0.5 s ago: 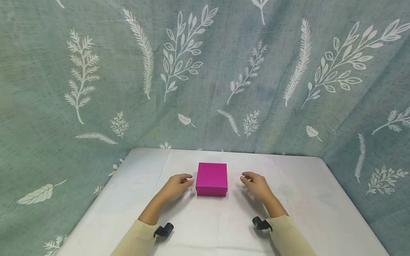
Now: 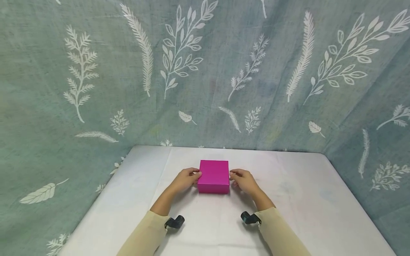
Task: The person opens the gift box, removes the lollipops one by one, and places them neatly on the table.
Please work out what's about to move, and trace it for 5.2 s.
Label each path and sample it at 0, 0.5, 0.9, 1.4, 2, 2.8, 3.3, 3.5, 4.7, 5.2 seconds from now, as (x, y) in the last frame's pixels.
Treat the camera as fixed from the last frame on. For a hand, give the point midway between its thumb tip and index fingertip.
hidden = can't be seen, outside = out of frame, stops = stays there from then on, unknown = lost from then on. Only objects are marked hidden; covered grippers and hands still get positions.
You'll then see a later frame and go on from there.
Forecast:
magenta gift box lid: (214, 174) (214, 173) (214, 172) (214, 169) (216, 166) (218, 159) (214, 158) (215, 159) (228, 167) (239, 173)
left hand: (193, 172) (194, 172) (194, 172) (193, 167) (195, 163) (194, 155) (191, 153) (191, 154) (206, 166) (217, 173)
right hand: (222, 172) (220, 171) (220, 172) (219, 169) (222, 165) (224, 156) (223, 159) (224, 159) (234, 159) (245, 166)

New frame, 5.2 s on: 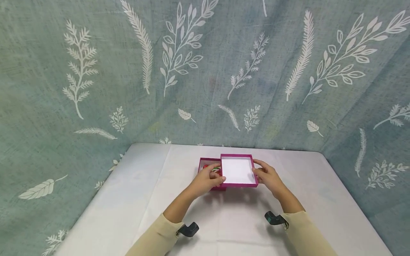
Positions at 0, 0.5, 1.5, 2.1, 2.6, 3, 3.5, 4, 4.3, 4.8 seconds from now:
magenta gift box lid: (238, 171) (248, 181) (279, 202) (290, 207) stops
left hand: (216, 171) (225, 181) (255, 202) (266, 209) (272, 214) (273, 214) (272, 211) (262, 198) (253, 193) (230, 178)
right hand: (244, 164) (254, 174) (283, 195) (295, 199) (299, 201) (299, 200) (297, 198) (291, 184) (270, 175) (244, 170)

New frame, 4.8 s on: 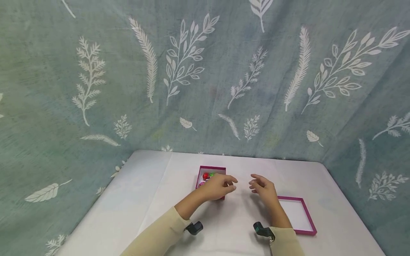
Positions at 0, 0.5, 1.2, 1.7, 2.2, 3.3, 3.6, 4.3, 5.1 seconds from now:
red lollipop: (206, 176) hidden hidden hidden hidden hidden hidden (207, 166) (191, 169)
left hand: (229, 185) (212, 169) (203, 170) (202, 172) (204, 176) (202, 174) (201, 175) (202, 169) (187, 169)
right hand: (243, 178) (229, 176) (216, 175) stops

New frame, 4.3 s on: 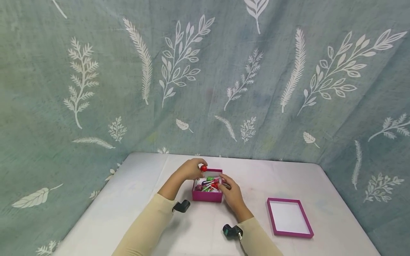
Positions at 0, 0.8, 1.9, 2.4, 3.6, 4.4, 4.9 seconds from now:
red lollipop: (204, 169) (187, 172) (181, 178) (182, 178) hidden (181, 179) (181, 179)
left hand: (198, 171) (183, 172) (176, 177) (177, 177) (194, 168) (206, 174) (207, 178)

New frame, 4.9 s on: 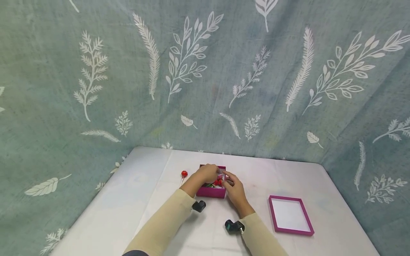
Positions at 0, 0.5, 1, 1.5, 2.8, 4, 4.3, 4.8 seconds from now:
green lollipop: hidden hidden hidden hidden (204, 169) (175, 169) stops
left hand: (210, 174) (212, 177) (212, 173) (213, 180) (201, 170) (170, 167) stops

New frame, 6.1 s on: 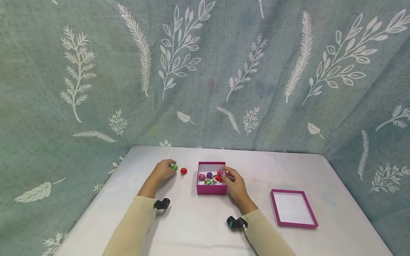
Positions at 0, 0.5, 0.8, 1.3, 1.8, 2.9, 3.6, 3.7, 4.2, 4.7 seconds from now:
left hand: (169, 168) (167, 170) (167, 169) (167, 168) (180, 161) (205, 167) (209, 172) (209, 172) (208, 175) (210, 172)

